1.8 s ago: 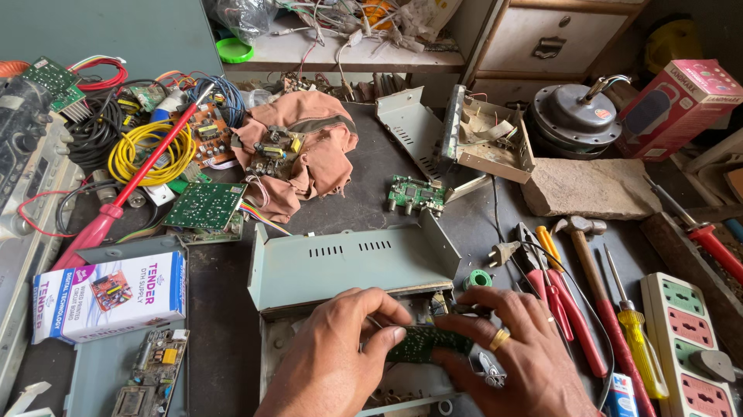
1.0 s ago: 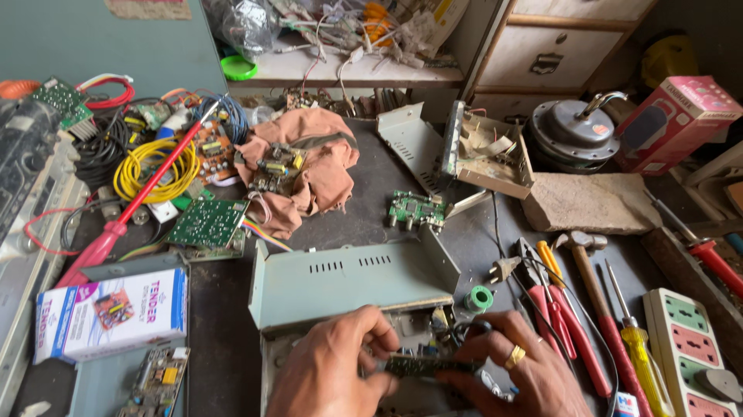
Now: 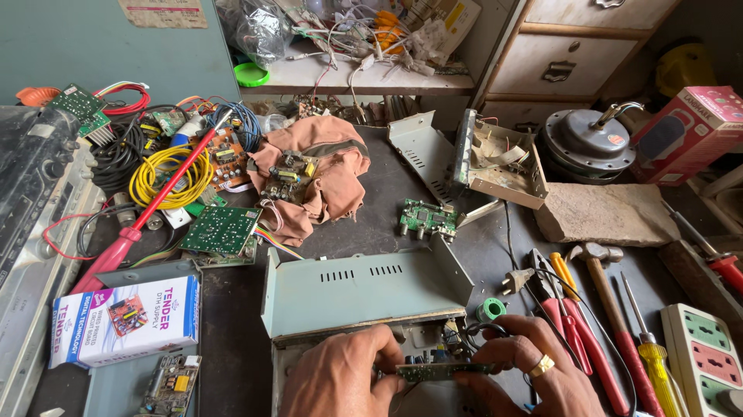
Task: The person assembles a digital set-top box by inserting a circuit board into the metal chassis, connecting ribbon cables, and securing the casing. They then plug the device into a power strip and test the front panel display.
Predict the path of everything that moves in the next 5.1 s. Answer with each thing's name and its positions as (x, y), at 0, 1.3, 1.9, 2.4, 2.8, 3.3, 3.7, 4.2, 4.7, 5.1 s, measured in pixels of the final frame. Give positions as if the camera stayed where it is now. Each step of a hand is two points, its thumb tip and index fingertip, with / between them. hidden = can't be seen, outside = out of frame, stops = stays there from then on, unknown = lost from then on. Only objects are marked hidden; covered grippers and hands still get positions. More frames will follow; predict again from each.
left hand: (392, 387)/(389, 362) (372, 372)/(384, 348) (382, 376)/(384, 361) (379, 382)/(382, 361) (383, 373)/(382, 360) (382, 379)/(380, 365) (385, 376)/(385, 354) (387, 379)/(385, 355) (389, 381)/(387, 366) (386, 375)/(389, 364)
right hand: (466, 382)/(483, 358) (461, 379)/(475, 346) (461, 376)/(471, 339) (465, 383)/(480, 348) (464, 380)/(472, 350) (465, 369)/(479, 354) (477, 358)/(473, 343) (472, 351)/(473, 344) (474, 345)/(474, 342) (475, 343)/(474, 343)

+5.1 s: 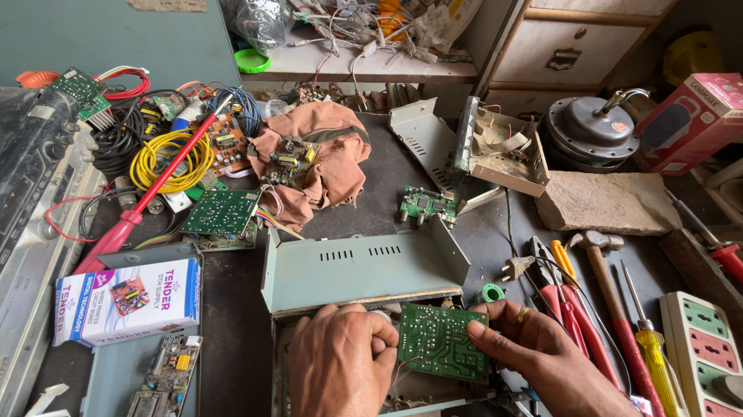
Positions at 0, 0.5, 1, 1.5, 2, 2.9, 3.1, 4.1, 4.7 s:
narrow white ribbon cable with connector: (381, 316) hidden hidden hidden hidden (362, 319) (361, 320) (373, 333) (374, 326)
left hand: (386, 351)/(389, 341) (378, 348)/(382, 337) (381, 335)/(379, 323) (381, 335)/(378, 320) (375, 349)/(378, 333) (376, 339)/(345, 291) (376, 344)/(337, 288) (377, 348)/(378, 325) (372, 344)/(377, 344)
right hand: (475, 322)/(474, 323) (477, 332)/(475, 321) (473, 332)/(473, 325) (470, 331)/(472, 325) (466, 329)/(466, 326) (469, 338)/(466, 327) (469, 338)/(466, 328) (468, 334)/(469, 329) (465, 342)/(463, 324)

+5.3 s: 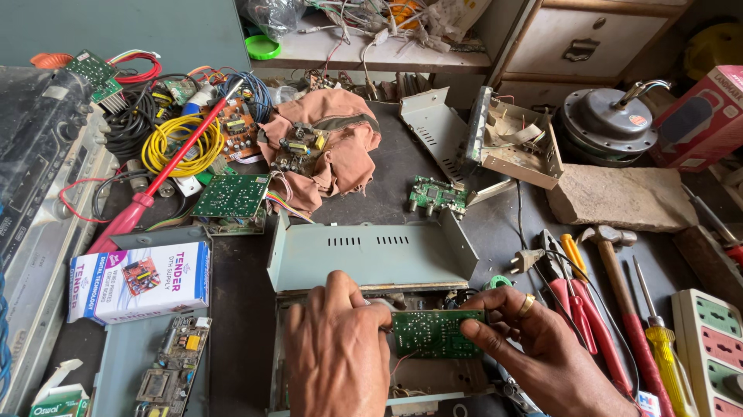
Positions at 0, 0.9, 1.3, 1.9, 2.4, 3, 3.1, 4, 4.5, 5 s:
green-handled screwdriver: hidden (557, 335) (557, 335) (547, 331) (519, 351) (465, 391) (448, 395) (441, 405) (457, 386) (437, 416)
left hand: (380, 334)/(387, 321) (410, 310)/(406, 296) (396, 309)/(397, 292) (404, 308)/(399, 296) (402, 311)/(395, 306) stops
right hand: (468, 329)/(467, 312) (573, 321)/(587, 328) (564, 346)/(581, 341) (549, 342)/(568, 337) (585, 311)/(582, 284) (443, 386)/(437, 368) (428, 389)/(420, 367) (417, 387)/(407, 370) (432, 374)/(430, 359) (413, 397)/(406, 376)

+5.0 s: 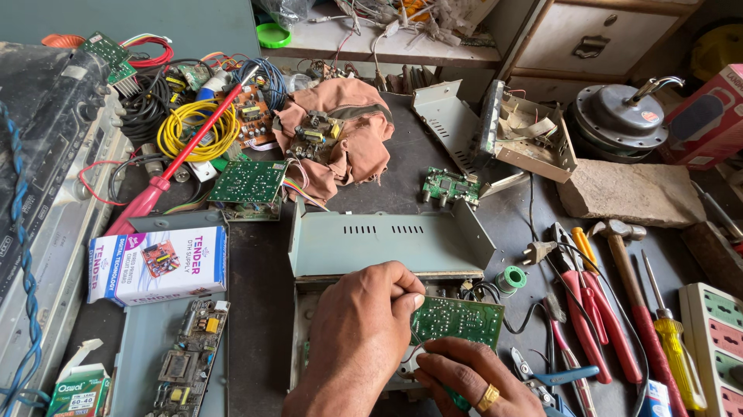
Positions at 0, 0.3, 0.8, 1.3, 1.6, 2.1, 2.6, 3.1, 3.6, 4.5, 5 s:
green and brown power supply circuit board: (456, 323) (457, 323) (456, 322) (457, 322) (456, 321) (458, 323) (459, 315) (456, 288) (452, 282) stops
green-handled screwdriver: (455, 396) (452, 403) (461, 386) (441, 393) (439, 402) (460, 364) (470, 363) (594, 379) (548, 348) (553, 330) (553, 330)
left hand: (419, 295)/(413, 289) (420, 297)/(414, 289) (417, 296)/(413, 292) (419, 297)/(415, 291) (417, 294)/(412, 287) (422, 294)/(416, 288) (419, 288)/(416, 283) (408, 270)/(405, 265) stops
right hand: (427, 380)/(422, 359) (425, 375)/(421, 355) (430, 369)/(426, 356) (413, 371)/(412, 348) (425, 384)/(413, 353) (429, 358)/(431, 341) (439, 348)/(444, 337) (567, 358)/(549, 355) (525, 350)/(533, 323) (418, 380)/(416, 346) (452, 356)/(442, 341)

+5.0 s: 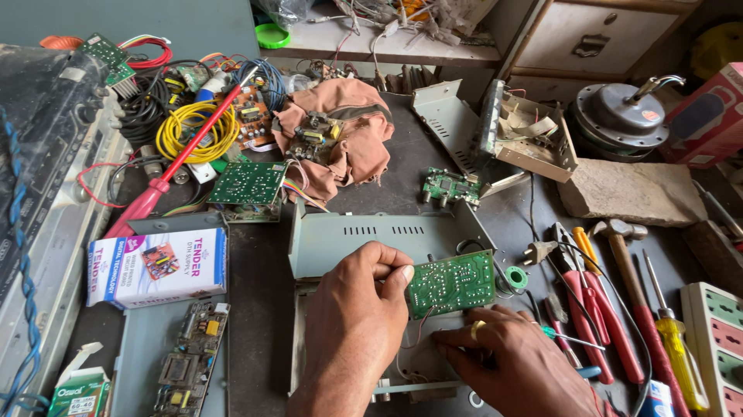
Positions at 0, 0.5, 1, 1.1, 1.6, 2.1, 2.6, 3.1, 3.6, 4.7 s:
green and brown power supply circuit board: (450, 284) (451, 285) (450, 289) (451, 288) (458, 300) (457, 324) (461, 334) (458, 343) (462, 344) (450, 341)
left hand: (410, 268)/(401, 269) (412, 270)/(401, 268) (410, 272)/(400, 272) (409, 270)/(403, 270) (418, 280)/(413, 269) (421, 352)/(408, 296) (443, 383)/(426, 299) (456, 390)/(439, 325) (464, 395)/(437, 325) (446, 396)/(436, 323)
right hand: (453, 358)/(442, 343) (453, 354)/(441, 348) (466, 357)/(454, 342) (500, 348)/(486, 329) (498, 314)/(496, 278) (504, 344)/(502, 325) (503, 364)/(500, 345) (496, 372)/(495, 355) (499, 377)/(496, 354) (476, 365)/(467, 315)

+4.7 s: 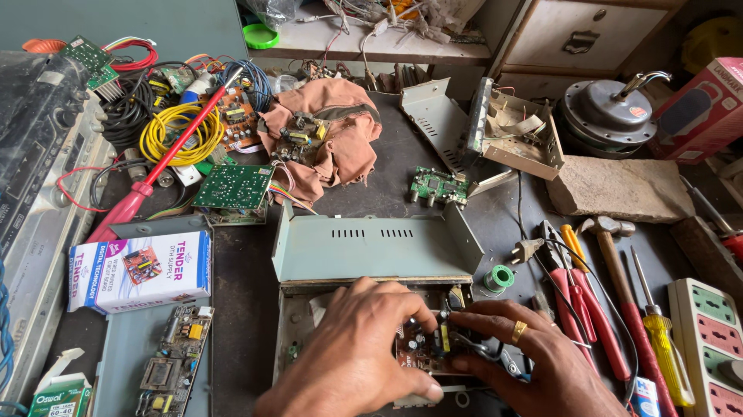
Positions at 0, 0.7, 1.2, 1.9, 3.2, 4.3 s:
green and brown power supply circuit board: (435, 344) (432, 341) (434, 337) (438, 343) (423, 324) (424, 327)
narrow white ribbon cable with connector: hidden (388, 330) (376, 320) (380, 343) (374, 320) hidden
left hand: (430, 400)/(420, 327) (391, 309)/(378, 290) (379, 374)/(378, 310) (340, 330)/(346, 345) (373, 313)/(358, 320) (392, 335)/(365, 344)
right hand: (463, 367)/(454, 317) (475, 368)/(456, 324) (473, 355)/(467, 327) (489, 336)/(478, 334) (474, 331)/(467, 329) (468, 328)/(464, 325)

